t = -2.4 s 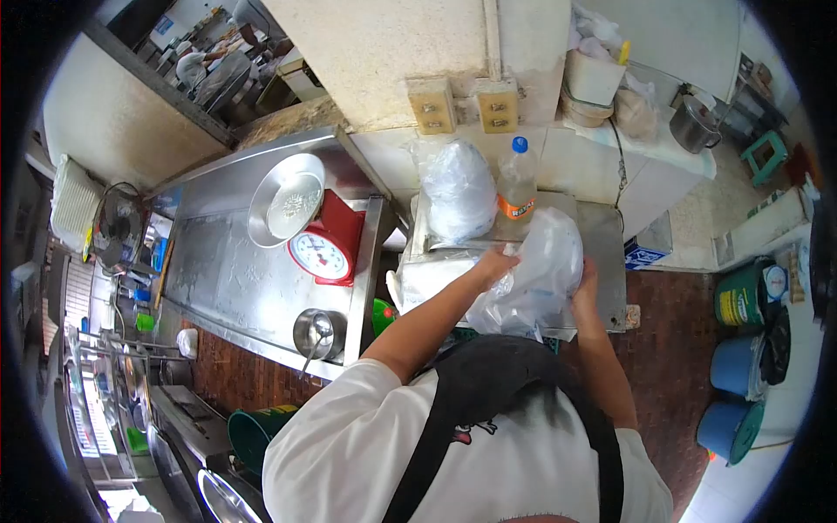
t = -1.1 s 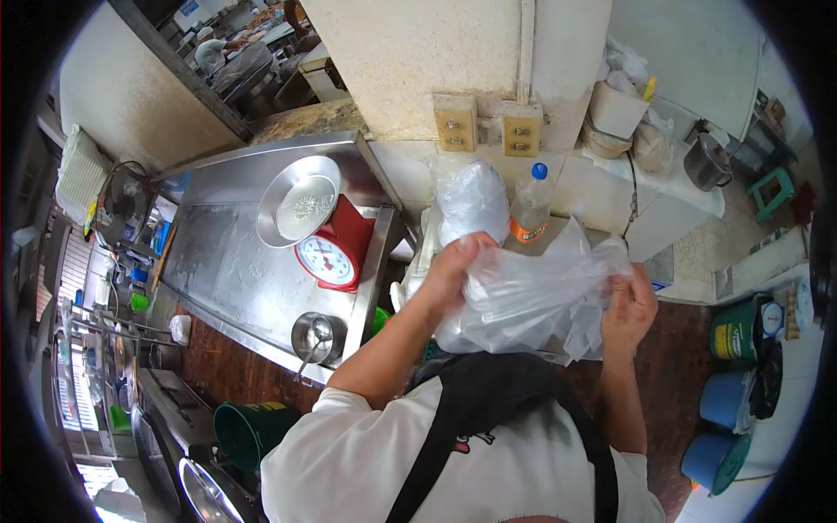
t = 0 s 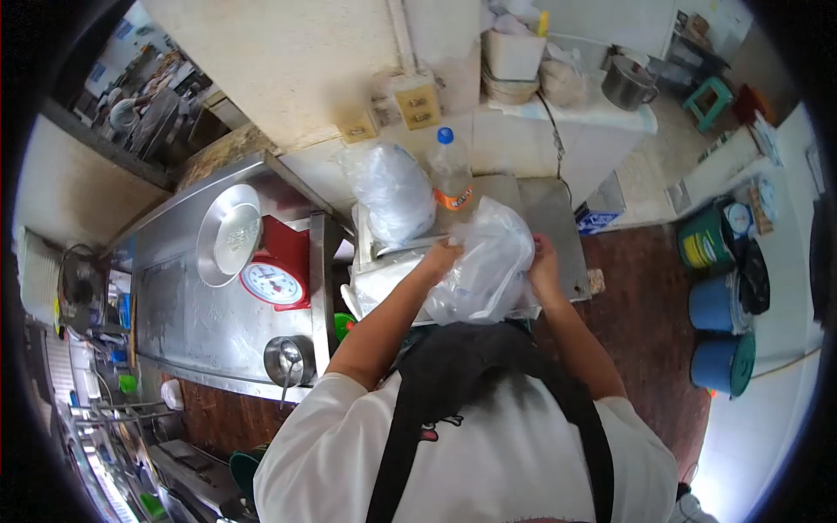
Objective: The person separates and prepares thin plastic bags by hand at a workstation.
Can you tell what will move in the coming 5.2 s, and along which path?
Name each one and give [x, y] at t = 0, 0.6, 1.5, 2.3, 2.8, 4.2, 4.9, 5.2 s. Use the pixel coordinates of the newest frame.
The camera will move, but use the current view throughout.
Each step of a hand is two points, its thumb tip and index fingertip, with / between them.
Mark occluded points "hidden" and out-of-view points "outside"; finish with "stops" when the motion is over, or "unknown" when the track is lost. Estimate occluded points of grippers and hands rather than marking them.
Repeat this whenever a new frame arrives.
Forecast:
bunch of thin clear plastic bags: [473, 277] [446, 275] [448, 281] [475, 278] [505, 278] [460, 289] [466, 264] [458, 283]
left hand: [465, 248]/[463, 246] [430, 229]/[435, 224] [425, 236]/[417, 223] [437, 197]/[465, 197] [469, 218]/[476, 212] [454, 251]/[445, 237] [448, 231]/[443, 217] [436, 234]/[436, 219]
right hand: [524, 244]/[524, 237] [513, 250]/[522, 216] [506, 266]/[510, 249] [529, 242]/[518, 243] [528, 227]/[523, 211] [527, 254]/[533, 231] [477, 262]/[491, 239] [504, 239]/[508, 234]

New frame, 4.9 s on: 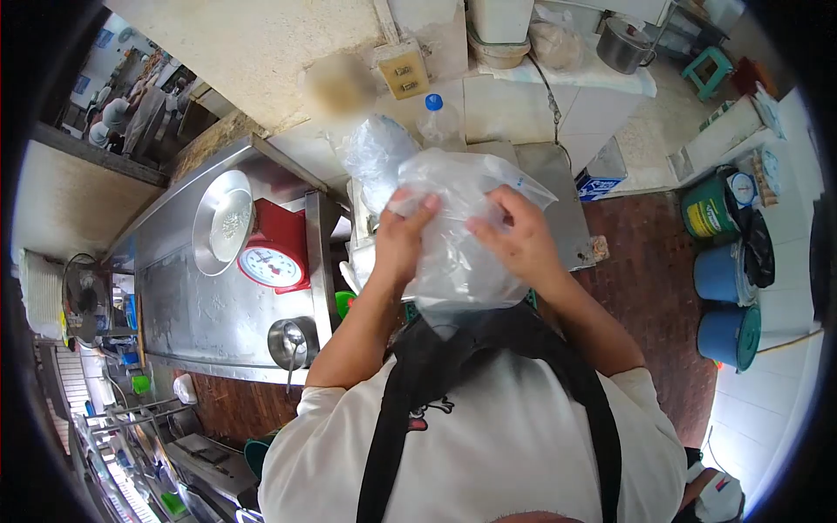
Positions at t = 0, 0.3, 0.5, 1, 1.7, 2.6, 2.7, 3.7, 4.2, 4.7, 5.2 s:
bunch of thin clear plastic bags: [460, 233] [452, 252] [443, 253] [458, 248] [478, 249] [459, 241] [457, 227] [450, 227] [483, 224] [475, 254] [437, 251]
left hand: [438, 198]/[434, 185] [426, 202]/[426, 187] [405, 197]/[405, 183] [442, 192]/[457, 190] [465, 209]/[463, 212] [416, 188]/[421, 183] [396, 166]/[402, 159] [398, 191]/[410, 191] [436, 146]/[447, 161] [461, 223]/[466, 223] [436, 211]/[439, 184]
right hand: [471, 230]/[485, 205] [497, 204]/[503, 198] [525, 182]/[525, 174] [505, 187]/[500, 187] [514, 216]/[513, 209] [495, 187]/[491, 182] [513, 176]/[509, 165] [482, 197]/[505, 188] [554, 166]/[551, 176] [517, 217]/[516, 220] [545, 193]/[551, 172]

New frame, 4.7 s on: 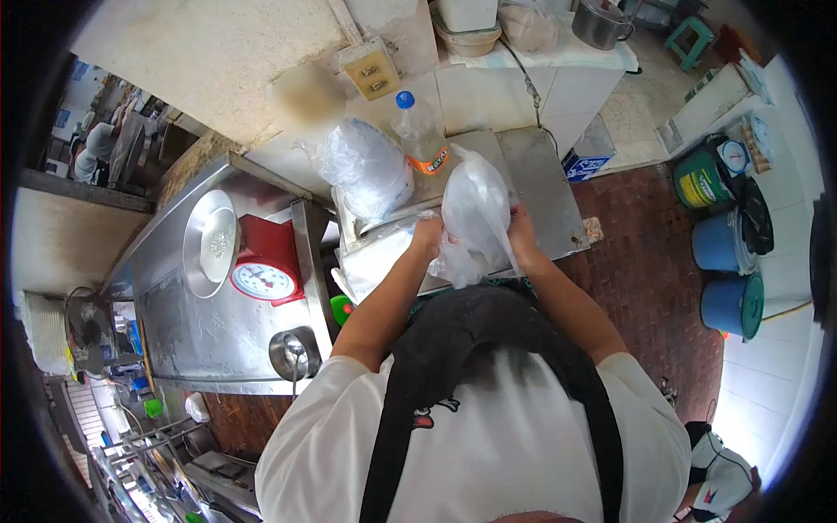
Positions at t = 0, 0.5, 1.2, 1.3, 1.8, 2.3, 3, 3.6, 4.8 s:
bunch of thin clear plastic bags: [464, 248] [419, 254] [439, 233] [434, 228] [441, 220] [496, 234] [476, 204] [476, 197] hidden
left hand: [448, 218]/[452, 218] [414, 214]/[416, 185] [392, 192]/[397, 203] [404, 199]/[402, 209] [384, 189]/[384, 189] [438, 178]/[437, 174] [442, 201]/[445, 206] [483, 238]/[457, 183] [404, 254]/[401, 249]
right hand: [504, 206]/[504, 210] [527, 184]/[532, 161] [471, 186]/[467, 152] [467, 201]/[457, 173] [480, 205]/[478, 205] [512, 169]/[504, 165] [498, 204]/[500, 206] [498, 213]/[493, 178] [423, 313]/[395, 286]

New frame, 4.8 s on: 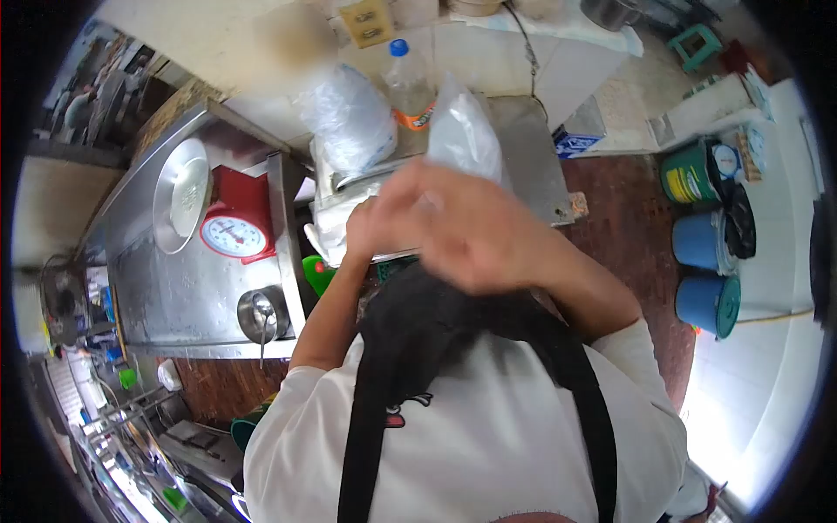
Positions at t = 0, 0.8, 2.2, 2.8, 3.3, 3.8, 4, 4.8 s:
packet of plastic bags with blue print: [343, 222] [340, 201] [341, 177] [333, 230] [370, 226] stops
bunch of folded translucent plastic bags: hidden hidden hidden [398, 141] [391, 179] [388, 141] [407, 160] [413, 210]
left hand: [382, 211]/[380, 205] [373, 183]/[379, 178] [376, 189]/[375, 175] [401, 209]/[395, 187] [353, 181]/[366, 169] [337, 119]/[335, 115] [393, 143]/[376, 142] [413, 156]/[421, 148]
right hand: [406, 260]/[375, 225] [407, 201]/[400, 187] [403, 178]/[387, 161] [492, 79]/[490, 67] [451, 107]/[448, 107] [460, 107]/[486, 76] [432, 144]/[436, 113] [460, 151]/[445, 124]

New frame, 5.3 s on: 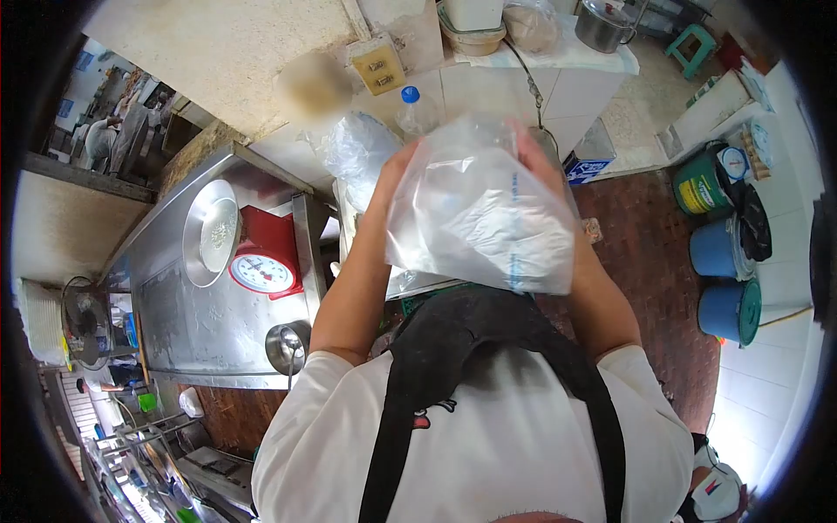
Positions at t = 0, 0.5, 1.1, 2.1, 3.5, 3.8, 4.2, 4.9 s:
bunch of folded translucent plastic bags: [481, 209] [464, 236] [423, 231] [438, 243] [428, 243] [433, 249] [395, 265] [403, 263]
left hand: [425, 144]/[445, 144] [447, 216]/[448, 217] [400, 199]/[402, 187] [431, 182]/[436, 162] [432, 202]/[436, 199] [451, 206]/[452, 203] [400, 201]/[403, 194] [429, 194]/[443, 182]
right hand: [523, 135]/[507, 125] [497, 203]/[502, 194] [435, 223]/[425, 188] [469, 173]/[464, 151] [507, 189]/[506, 186] [498, 193]/[495, 191] [542, 160]/[542, 150] [441, 201]/[439, 179]

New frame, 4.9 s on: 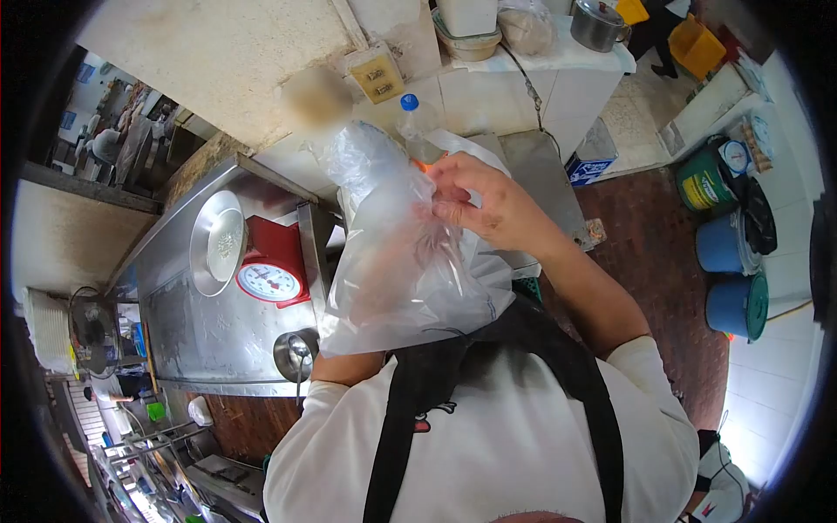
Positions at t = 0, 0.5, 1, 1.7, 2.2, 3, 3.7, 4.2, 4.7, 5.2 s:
bunch of folded translucent plastic bags: [405, 268] [435, 244] [432, 227] [435, 205] [474, 236] [417, 264] [417, 245] [414, 244] [425, 250] [464, 207]
left hand: [429, 200]/[443, 188] [439, 188]/[449, 175] [420, 191]/[434, 182] [431, 182]/[437, 177] [459, 215]/[460, 220] [403, 213]/[405, 202] [403, 199]/[417, 197] [408, 201]/[420, 196] [444, 234]/[444, 212] [451, 180]/[459, 180]
right hand: [440, 207]/[438, 185] [460, 186]/[468, 174] [476, 177]/[474, 171] [514, 175]/[511, 157] [505, 211]/[505, 203] [440, 222]/[448, 210] [449, 199]/[450, 195] [463, 204]/[457, 180] [457, 198]/[447, 184] [554, 160]/[525, 118]

